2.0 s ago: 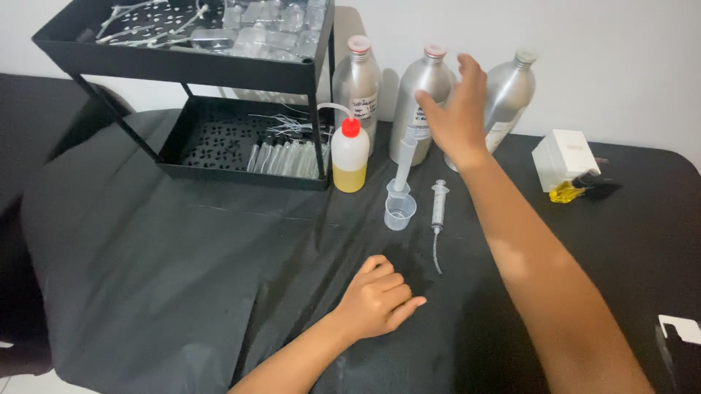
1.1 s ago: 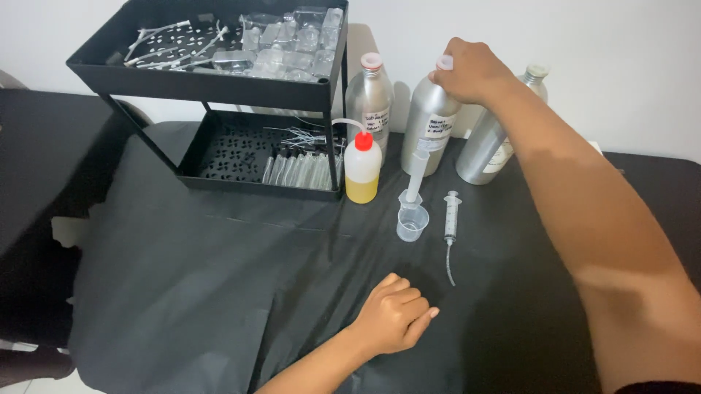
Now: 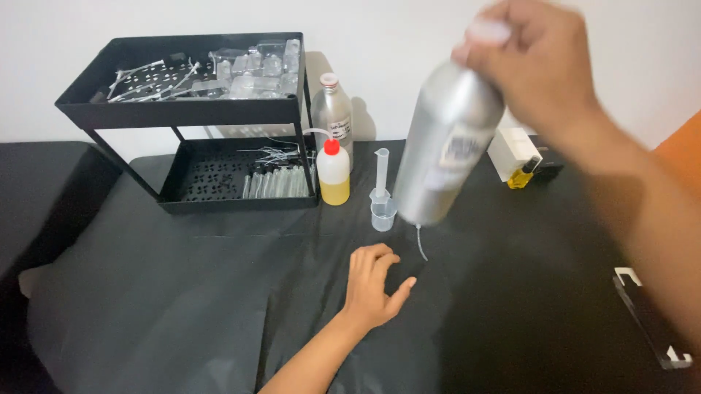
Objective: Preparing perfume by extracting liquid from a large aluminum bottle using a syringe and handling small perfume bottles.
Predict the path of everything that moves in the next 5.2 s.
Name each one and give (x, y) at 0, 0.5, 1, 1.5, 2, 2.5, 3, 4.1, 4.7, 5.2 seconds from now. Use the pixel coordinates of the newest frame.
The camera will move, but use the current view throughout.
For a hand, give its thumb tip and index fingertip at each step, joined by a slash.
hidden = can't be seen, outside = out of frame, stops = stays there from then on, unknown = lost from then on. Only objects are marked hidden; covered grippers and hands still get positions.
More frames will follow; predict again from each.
large aluminum bottle with handwritten label: (447, 140) (409, 236) (381, 237) (377, 232) (381, 241) (386, 234) (379, 235) (367, 234) stops
white and red bottle stopper: (490, 32) (419, 180) (383, 186) (379, 182) (392, 193) (401, 186) (391, 186) (375, 186) hidden hidden
left hand: (411, 278)/(399, 260) (421, 282)/(378, 238) (410, 272)/(353, 228) (407, 264)/(350, 222) (409, 268)/(357, 224) (408, 261)/(363, 220) (403, 256)/(357, 217) (404, 255)/(350, 217) (395, 262)/(344, 221) (393, 264)/(345, 223)
right hand: (459, 51)/(472, 30) (400, 190)/(407, 171) (366, 191)/(374, 180) (360, 188)/(369, 179) (361, 218)/(368, 177) (396, 197)/(390, 177) (374, 206)/(382, 181) (360, 196)/(374, 179) (353, 189)/(358, 184) (357, 193)/(338, 187)

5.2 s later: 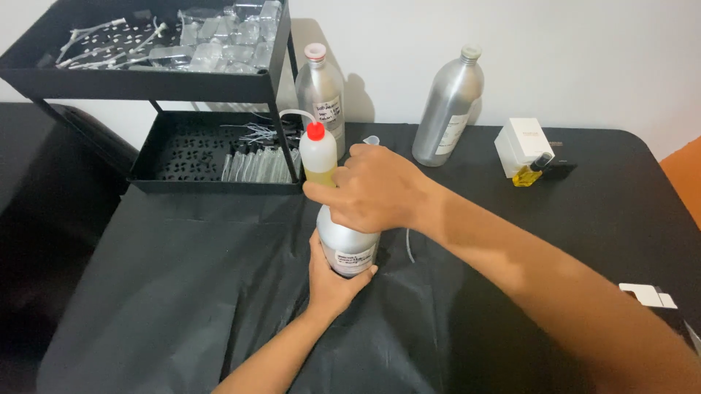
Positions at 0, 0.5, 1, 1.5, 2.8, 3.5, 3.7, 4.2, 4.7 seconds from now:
white and red bottle stopper: hidden hidden hidden hidden hidden hidden (346, 198) (351, 195) (421, 174)
right hand: (332, 197)/(311, 188) (339, 218)/(322, 183) (352, 211)/(335, 198) (339, 208)/(344, 193) (340, 202)/(330, 194) (334, 206)/(329, 184) (341, 206)/(330, 185) (341, 201)/(335, 195) (415, 182)/(427, 172)

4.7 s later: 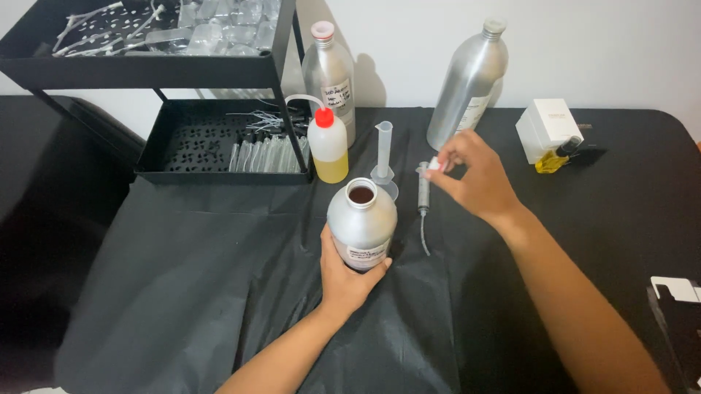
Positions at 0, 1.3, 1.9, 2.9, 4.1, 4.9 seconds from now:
large aluminum bottle with handwritten label: (361, 228) (359, 227) (358, 229) (364, 232) (390, 254) (386, 251)
white and red bottle stopper: (436, 165) hidden (469, 187) stops
plastic syringe with tube: (424, 190) (423, 190) (462, 145) (567, 192) (531, 221) (477, 217)
left hand: (389, 264)/(336, 214) (388, 262)/(338, 215) (389, 264)/(337, 218) (393, 262)/(345, 219) (402, 277)/(361, 225) (402, 274)/(361, 223)
right hand: (429, 173)/(442, 162) (419, 187)/(430, 159) (463, 149)/(463, 117) (657, 183)/(636, 156) (598, 224)/(546, 201) (524, 214)/(477, 203)

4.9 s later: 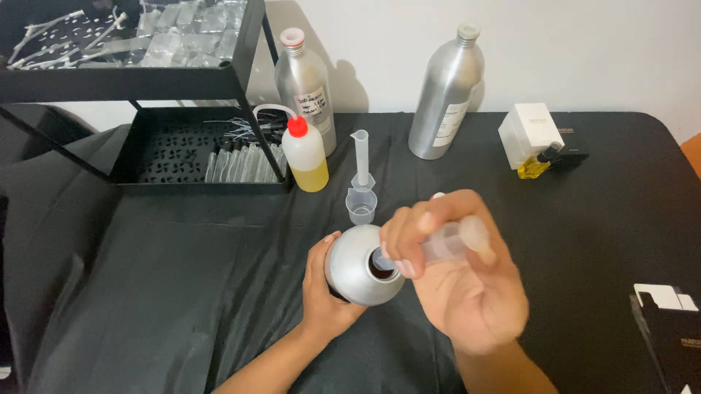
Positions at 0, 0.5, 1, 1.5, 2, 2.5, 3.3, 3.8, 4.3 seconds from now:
plastic syringe with tube: (427, 246) (380, 234) (364, 234) (367, 229) (373, 226) (382, 224) (405, 221) (408, 219) (392, 227)
right hand: (473, 246)/(426, 232) (398, 229)/(364, 222) (371, 229)/(346, 241) (369, 219)/(350, 239) (378, 213)/(355, 238) (411, 204)/(363, 226) (435, 224)/(436, 177) (422, 212)/(408, 185) (378, 251)/(405, 192)

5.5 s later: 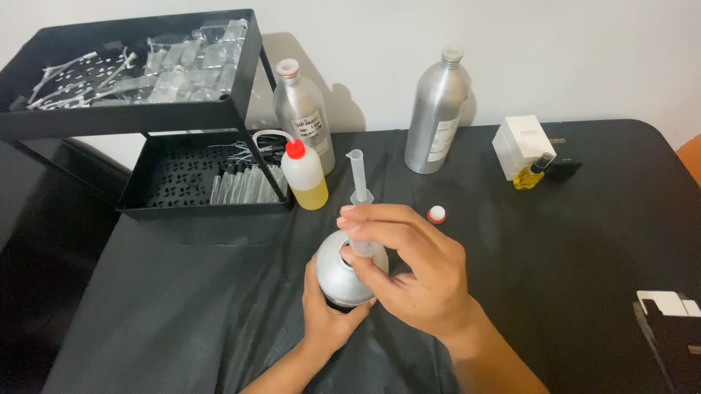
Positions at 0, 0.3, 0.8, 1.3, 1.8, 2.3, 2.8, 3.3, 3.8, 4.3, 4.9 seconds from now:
plastic syringe with tube: (363, 239) (350, 227) (338, 220) (340, 227) (353, 234) (362, 235) (368, 224) (376, 221) (388, 229) (388, 221) (391, 220)
right hand: (346, 244)/(351, 235) (339, 242)/(342, 249) (330, 237)/(326, 228) (355, 236)/(329, 227) (373, 236)/(344, 232) (380, 242)/(355, 228) (381, 238)/(373, 199) (401, 235)/(390, 183) (372, 247)/(389, 204) (384, 235)/(402, 193) (388, 233)/(411, 177)

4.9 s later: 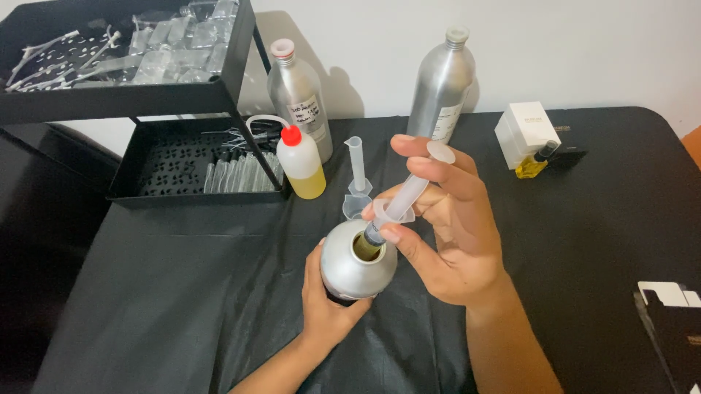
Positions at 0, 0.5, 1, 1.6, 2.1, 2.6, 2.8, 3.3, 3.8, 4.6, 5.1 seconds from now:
large aluminum bottle with handwritten label: (357, 263) (358, 267) (358, 268) (359, 270) (360, 268) (357, 265) (354, 261) (345, 255) (342, 254) (338, 252) (332, 248)
plastic syringe with tube: (392, 212) (395, 220) (395, 221) (395, 224) (397, 222) (404, 220) (452, 209) (517, 189) (532, 170) (533, 171) (594, 173)
right hand: (388, 225)/(415, 166) (389, 232)/(407, 181) (389, 235)/(407, 181) (389, 242)/(409, 179) (391, 237)/(410, 180) (398, 239)/(427, 181) (443, 216)/(493, 185) (537, 192)/(650, 159) (556, 170)/(657, 138) (559, 168)/(674, 145) (621, 164)/outside

